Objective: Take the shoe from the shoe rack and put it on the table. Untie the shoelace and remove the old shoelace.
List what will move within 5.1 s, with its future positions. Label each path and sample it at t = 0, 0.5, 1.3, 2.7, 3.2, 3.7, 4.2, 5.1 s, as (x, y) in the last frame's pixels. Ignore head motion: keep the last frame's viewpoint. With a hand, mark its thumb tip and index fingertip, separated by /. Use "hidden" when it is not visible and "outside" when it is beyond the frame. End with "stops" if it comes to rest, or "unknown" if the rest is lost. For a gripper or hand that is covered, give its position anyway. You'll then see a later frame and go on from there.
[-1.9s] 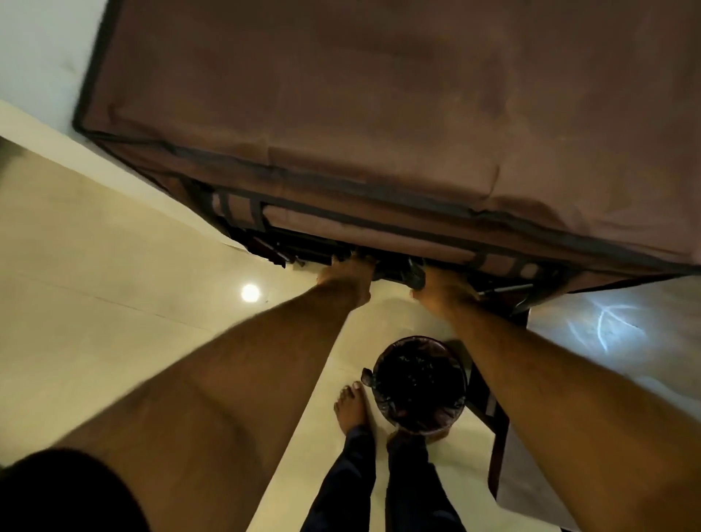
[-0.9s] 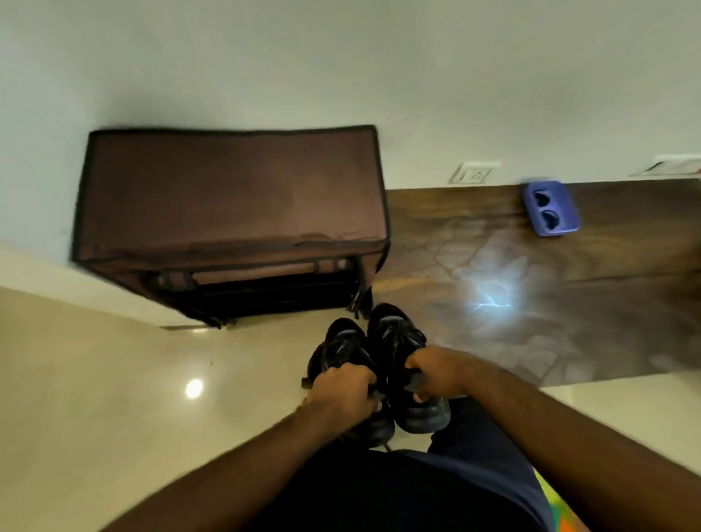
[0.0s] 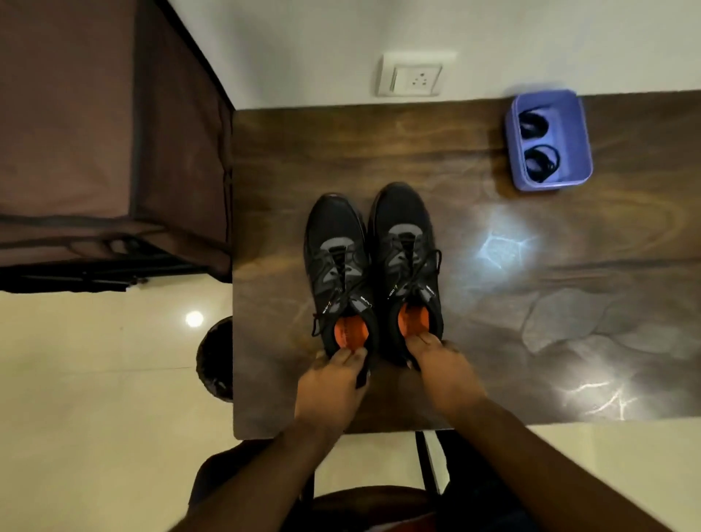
black sneaker with orange insole: (341, 283) (342, 289) (338, 455) (351, 389) (339, 339) (373, 386) (381, 479) (385, 474)
black sneaker with orange insole: (406, 272) (400, 299) (411, 459) (362, 434) (353, 419) (286, 379) (288, 387) (288, 387)
black shoelace: (341, 291) (339, 289) (332, 437) (347, 371) (362, 324) (380, 365) (389, 452) outside
left hand: (369, 370)/(366, 347) (367, 365)/(363, 349) (347, 477)/(341, 449) (314, 404)/(319, 388) (355, 408)/(310, 374) (337, 400)/(307, 368) (376, 461)/(372, 452) outside
right hand: (422, 361)/(405, 344) (416, 357)/(408, 338) (415, 469)/(409, 441) (400, 423)/(400, 373) (387, 347)/(385, 297) (367, 419)/(403, 371) (366, 507)/(406, 462) (369, 477)/(395, 429)

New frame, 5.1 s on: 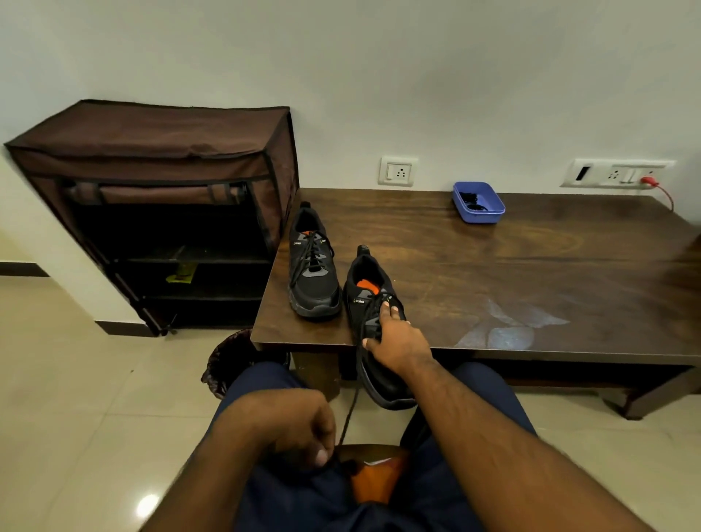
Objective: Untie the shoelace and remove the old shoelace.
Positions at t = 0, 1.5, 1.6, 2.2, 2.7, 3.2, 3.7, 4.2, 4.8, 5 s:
black shoelace: (357, 384) (381, 310) (381, 309) (395, 290) (392, 303) (383, 306) (388, 306) (387, 317) (384, 315) (379, 317)
left hand: (323, 451)/(330, 455) (362, 301)/(374, 285) (356, 304)/(373, 286) (354, 305)/(370, 285) (373, 291)/(376, 277) (368, 288)/(375, 297) (337, 263)/(354, 277) (364, 296)/(378, 272) (372, 301)/(366, 297) (368, 300)/(368, 296)
right hand: (365, 339)/(386, 298) (394, 298)/(389, 280) (389, 300)/(384, 275) (434, 238)/(425, 241) (401, 293)/(420, 267) (385, 296)/(381, 293) (483, 276)/(515, 272) (386, 310)/(379, 294) (391, 302)/(385, 297) (396, 296)/(383, 293)

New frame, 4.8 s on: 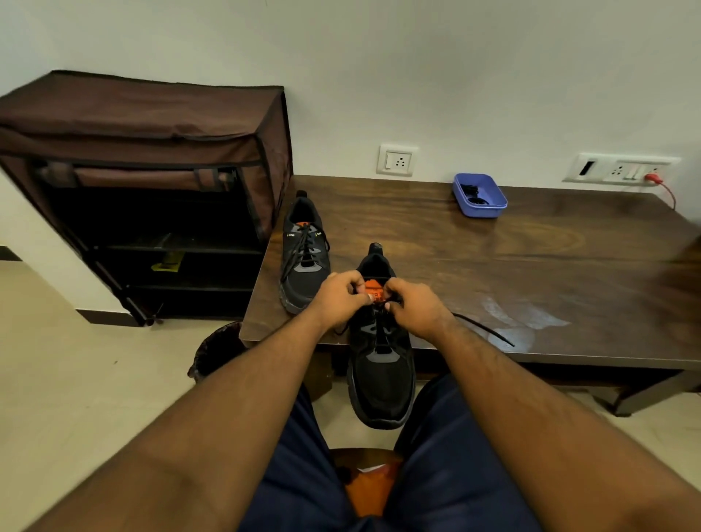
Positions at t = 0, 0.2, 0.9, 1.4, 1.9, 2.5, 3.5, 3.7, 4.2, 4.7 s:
black shoelace: (382, 316) (377, 317) (377, 313) (386, 311) (406, 307) (407, 313) (385, 316) (386, 315) (385, 315) (376, 311)
left hand: (370, 300)/(363, 296) (365, 299)/(366, 295) (367, 295)/(362, 288) (370, 295)/(364, 286) (374, 297)/(368, 290) (375, 296)/(370, 287) (369, 286)/(364, 278) (385, 295)/(387, 286) (382, 290)/(382, 280) (340, 272)/(324, 257)
right hand: (389, 302)/(383, 296) (395, 296)/(382, 292) (384, 283)/(384, 284) (410, 286)/(414, 267) (488, 266)/(485, 262) (432, 254)/(425, 256) (377, 323)/(385, 290) (376, 324)/(392, 295) (377, 325)/(389, 295) (377, 324)/(386, 290)

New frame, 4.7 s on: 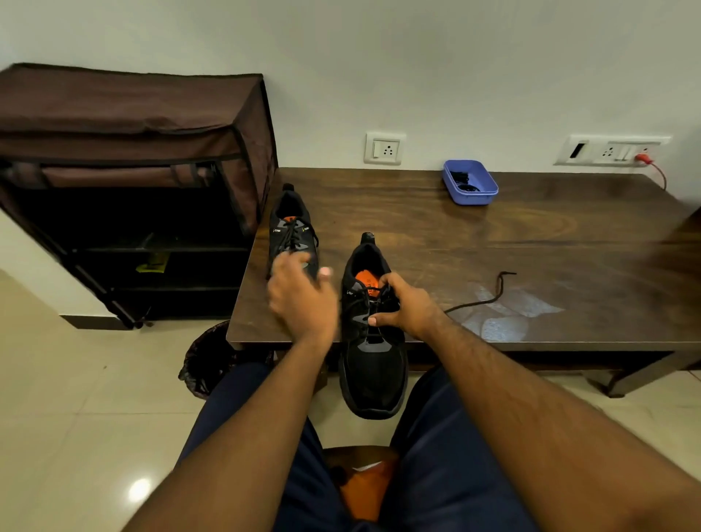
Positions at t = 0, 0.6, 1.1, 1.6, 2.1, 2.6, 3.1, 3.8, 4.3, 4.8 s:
black shoelace: (366, 307) (360, 311) (371, 315) (370, 313) (377, 314) (393, 307) (370, 315) (372, 316) (405, 312) (382, 320)
left hand: (327, 268)/(310, 253) (265, 278)/(252, 266) (361, 281)/(359, 288) (352, 287)/(351, 294) (356, 292)/(358, 297) (356, 292)/(357, 298) (352, 291)/(352, 295) (357, 287)/(358, 295) (357, 287)/(358, 292) (382, 298)/(381, 306)
right hand: (368, 320)/(376, 284) (367, 322)/(375, 286) (369, 309)/(369, 303) (371, 302)/(369, 302) (398, 291)/(396, 291) (432, 276)/(427, 276) (369, 284)/(363, 284) (361, 294)/(358, 294) (450, 238)/(467, 228) (381, 333)/(384, 291)

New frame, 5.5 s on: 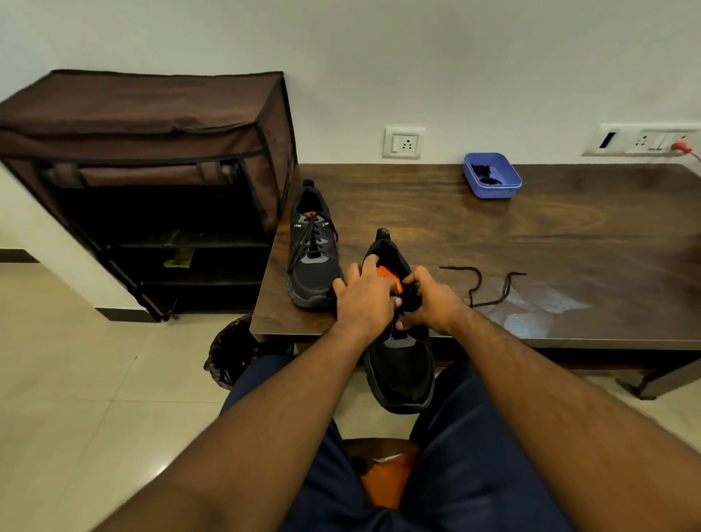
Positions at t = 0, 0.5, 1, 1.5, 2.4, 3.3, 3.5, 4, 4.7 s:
black shoelace: (398, 314) (399, 314) (377, 312) (374, 305) (391, 314) (389, 315) (392, 308) (394, 308) (409, 305)
left hand: (399, 296)/(397, 288) (396, 287)/(396, 275) (319, 274)/(308, 269) (322, 263)/(324, 262) (364, 287)/(368, 289) (392, 324)/(374, 287) (396, 322)/(376, 286) (402, 317)/(380, 280) (402, 318)/(379, 284)
right hand: (397, 327)/(404, 285) (398, 327)/(404, 286) (397, 326)/(402, 284) (397, 327)/(402, 284) (398, 325)/(404, 284) (391, 310)/(380, 302) (402, 303)/(392, 300) (389, 302)/(394, 305) (413, 270)/(409, 272)

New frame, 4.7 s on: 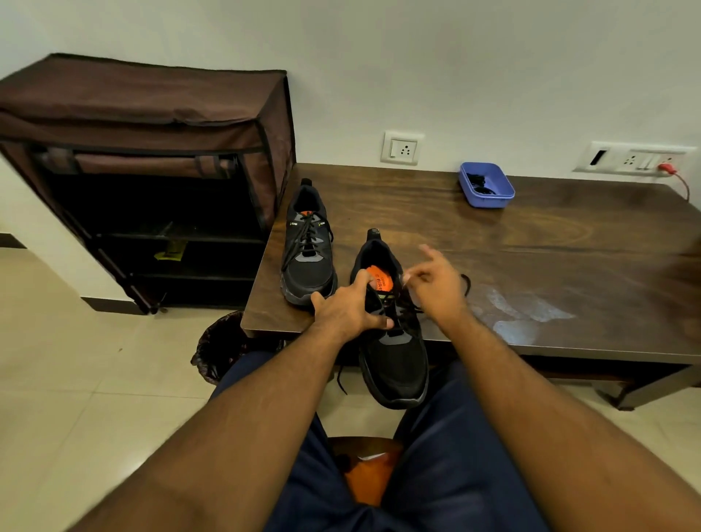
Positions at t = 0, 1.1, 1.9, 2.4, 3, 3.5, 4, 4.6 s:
black shoelace: (400, 308) (417, 313) (405, 314) (395, 305) (388, 306) (369, 315) (368, 305) (386, 313)
left hand: (393, 321)/(372, 286) (397, 322)/(375, 285) (397, 310)/(393, 295) (394, 302)/(387, 288) (382, 303)/(373, 276) (299, 283)/(284, 274) (318, 270)/(325, 266) (378, 313)/(367, 267)
right hand: (406, 274)/(402, 275) (414, 277)/(409, 263) (407, 329)/(394, 263) (399, 335)/(396, 292) (399, 337)/(399, 293) (399, 336)/(400, 293) (400, 337)/(400, 292) (389, 328)/(383, 299)

